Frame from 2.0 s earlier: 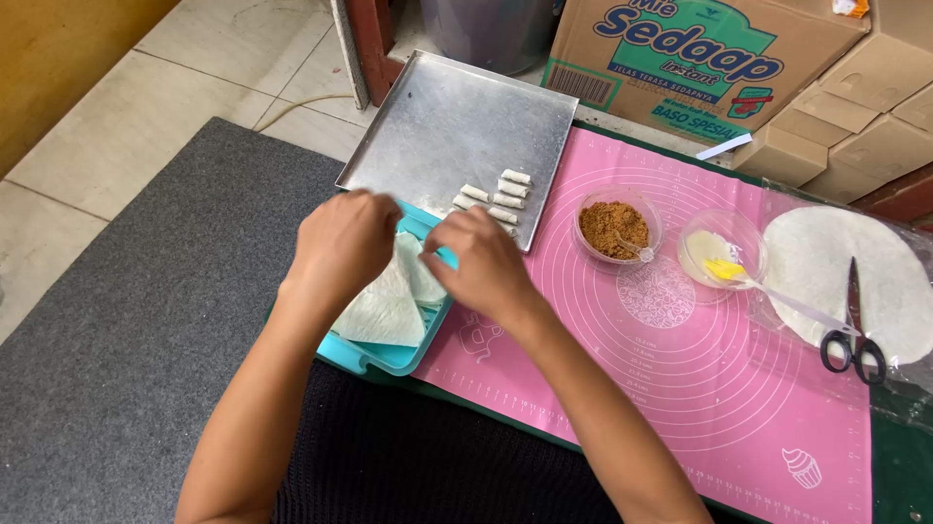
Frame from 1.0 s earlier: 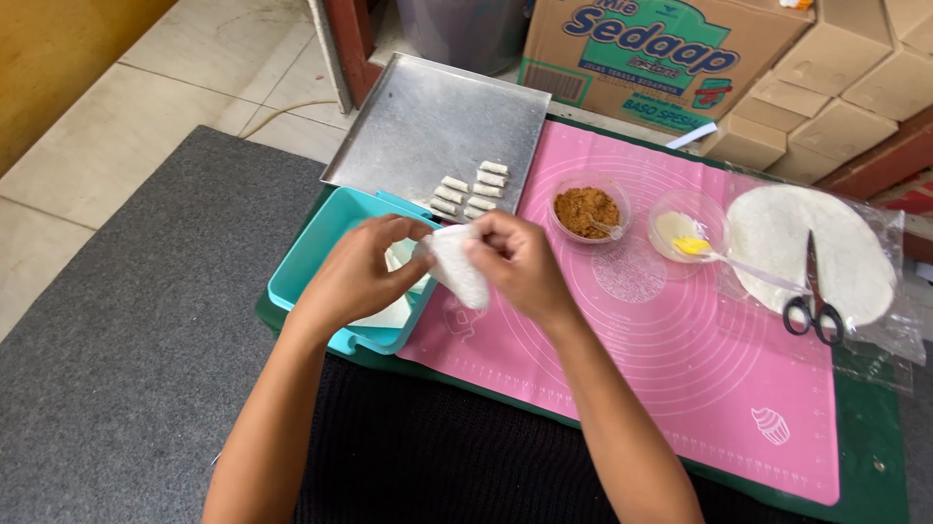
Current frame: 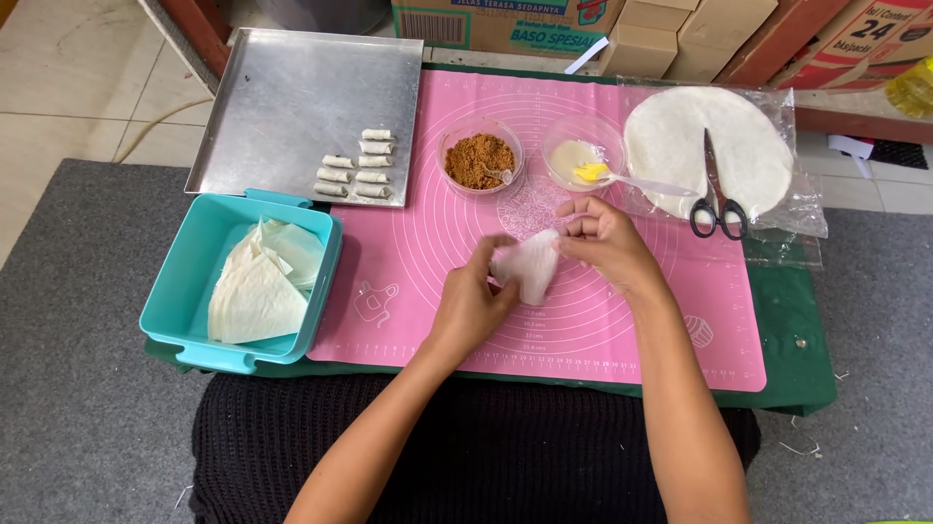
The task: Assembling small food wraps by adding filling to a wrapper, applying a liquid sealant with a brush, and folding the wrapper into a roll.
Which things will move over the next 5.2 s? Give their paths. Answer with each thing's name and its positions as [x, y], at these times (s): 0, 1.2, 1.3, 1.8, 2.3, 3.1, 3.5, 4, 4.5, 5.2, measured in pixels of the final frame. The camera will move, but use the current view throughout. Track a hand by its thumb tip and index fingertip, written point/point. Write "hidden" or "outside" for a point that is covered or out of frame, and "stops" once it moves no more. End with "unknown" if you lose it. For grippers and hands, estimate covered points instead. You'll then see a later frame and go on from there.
triangular white wrapper: [529, 265] [530, 269] [527, 270] [503, 263] stops
small clear plastic spoon: [499, 175] [499, 175] [499, 175] [497, 184] [488, 170] [465, 176] [472, 164] [476, 167] [465, 180] [464, 177]
left hand: [515, 286]/[512, 245] [510, 299]/[513, 291] [509, 299]/[514, 291] [449, 205]/[437, 187] [444, 184]/[440, 177] stops
right hand: [557, 247]/[558, 212] [538, 244]/[535, 235] [536, 255]/[531, 249] [504, 193]/[516, 185] [504, 176]/[508, 181] [481, 176]/[485, 182] [487, 168]/[491, 173] [489, 168]/[495, 174] [472, 180]/[481, 190] [474, 173]/[482, 185]

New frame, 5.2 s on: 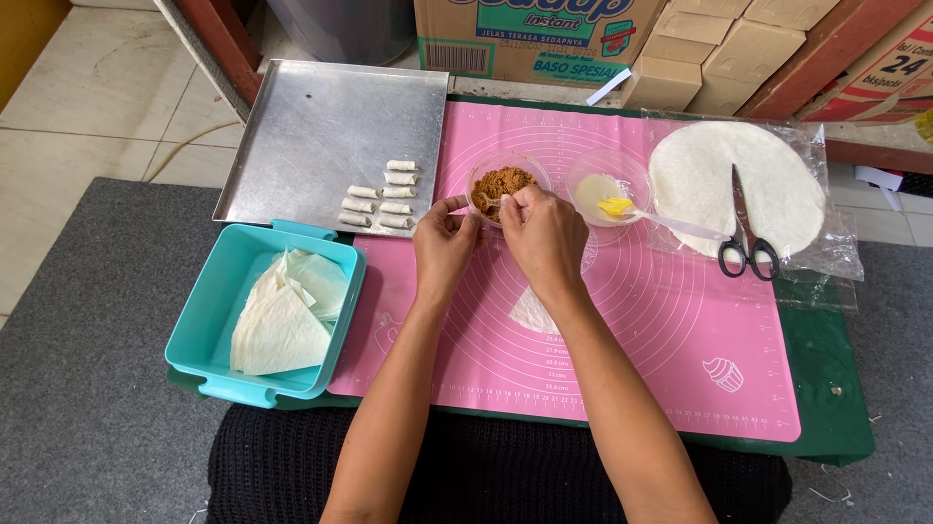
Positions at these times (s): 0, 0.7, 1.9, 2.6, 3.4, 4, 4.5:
triangular white wrapper: [532, 310] [532, 310] [532, 310] [532, 310] [532, 310] [564, 307] [566, 306]
small clear plastic spoon: [493, 204] [492, 204] [492, 202] [512, 194] [579, 275] [583, 299] [579, 297]
left hand: [476, 214]/[473, 201] [477, 213]/[472, 200] [475, 213]/[472, 200] [476, 212]/[471, 200] [502, 221]/[491, 209] [521, 304]/[523, 297] [523, 307]/[522, 301]
right hand: [505, 202]/[512, 214] [505, 204]/[509, 214] [502, 206]/[508, 212] [538, 196]/[531, 206] [616, 269]/[609, 279] [616, 306]/[609, 313] [613, 305]/[610, 311]

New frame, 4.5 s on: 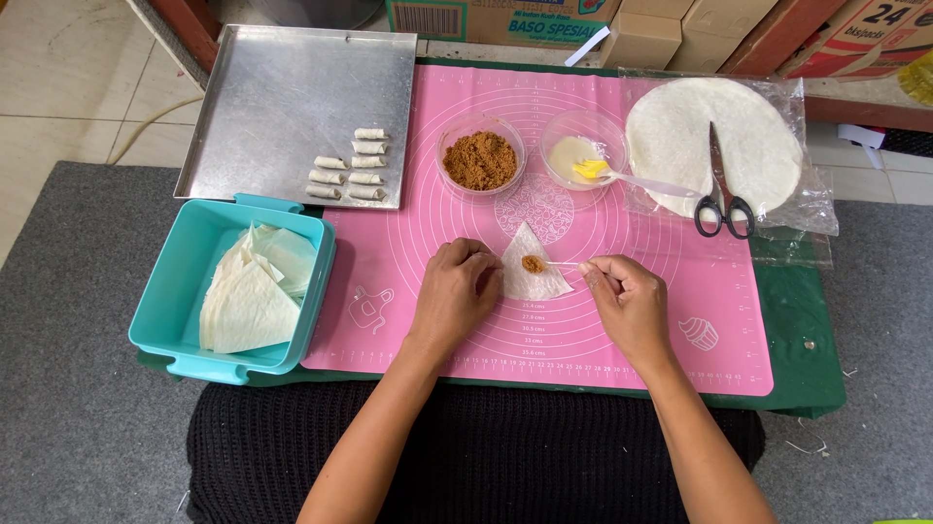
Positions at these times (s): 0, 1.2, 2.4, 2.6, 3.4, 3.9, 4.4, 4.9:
small clear plastic spoon: [554, 263] [543, 281] [539, 284] [539, 280] [545, 272] [544, 274] [543, 265] [530, 178]
right hand: [586, 269]/[583, 275] [578, 294]/[575, 291] [568, 291]/[566, 294] [571, 289]/[569, 293] [574, 282]/[573, 287] [577, 280]/[574, 285] [571, 265]/[569, 276] [556, 183]/[555, 196]

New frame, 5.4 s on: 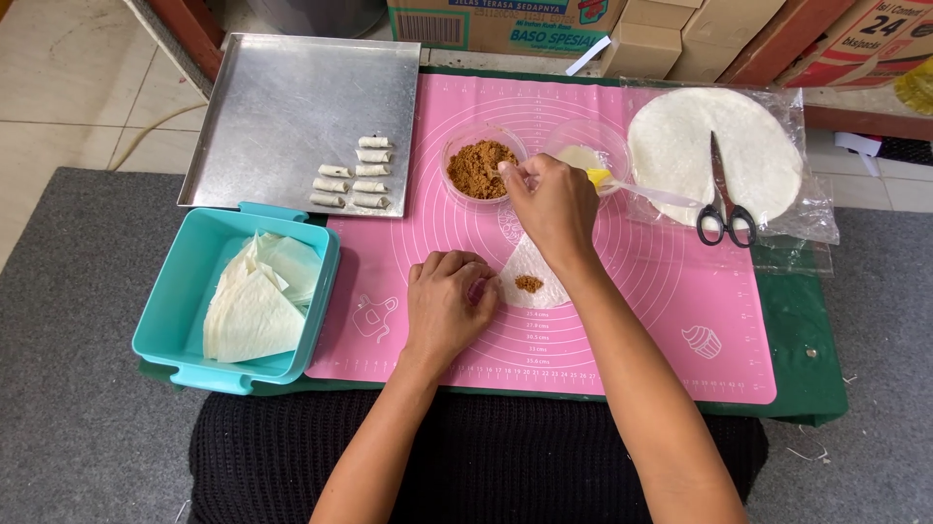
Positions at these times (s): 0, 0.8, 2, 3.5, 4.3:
yellow pastry brush with clear handle: [633, 188] [637, 190] [671, 177] [607, 224] [599, 231]
left hand: [493, 285]/[490, 282] [545, 236]/[551, 216] [547, 202]/[564, 196] [502, 267]/[505, 255] [499, 274]/[504, 260]
right hand: [505, 169]/[517, 181] [651, 207]/[675, 185] [722, 162]/[719, 149] [678, 205]/[671, 202] [659, 218]/[661, 202]

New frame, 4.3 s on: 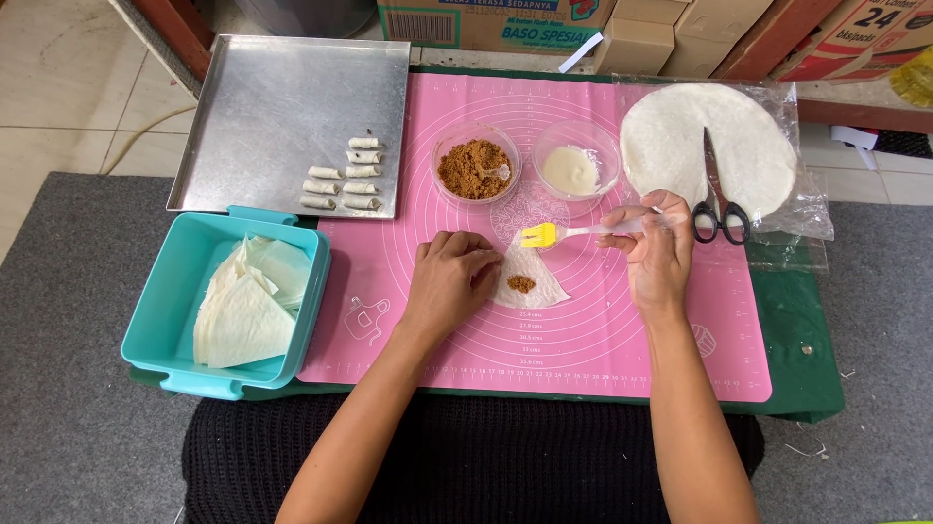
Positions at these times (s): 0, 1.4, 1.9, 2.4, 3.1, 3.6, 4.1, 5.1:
right hand: [650, 216]/[652, 200] [635, 226]/[632, 223] [630, 224]/[627, 223] [636, 223]/[635, 221] [636, 225]/[632, 225] [639, 224]/[636, 224] [636, 224]/[632, 223] [642, 224]/[640, 223]

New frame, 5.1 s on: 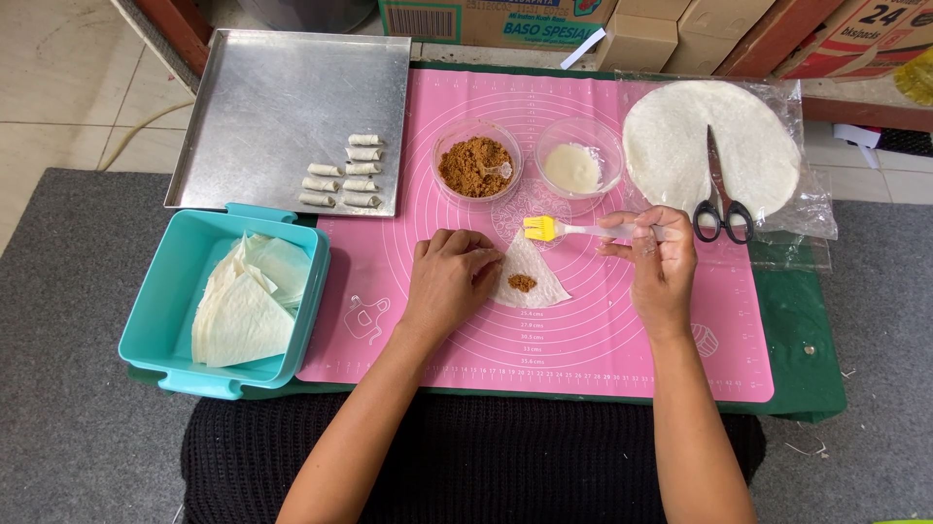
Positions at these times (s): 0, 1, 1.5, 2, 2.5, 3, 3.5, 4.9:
right hand: [646, 223]/[644, 221] [646, 191]/[635, 189] stops

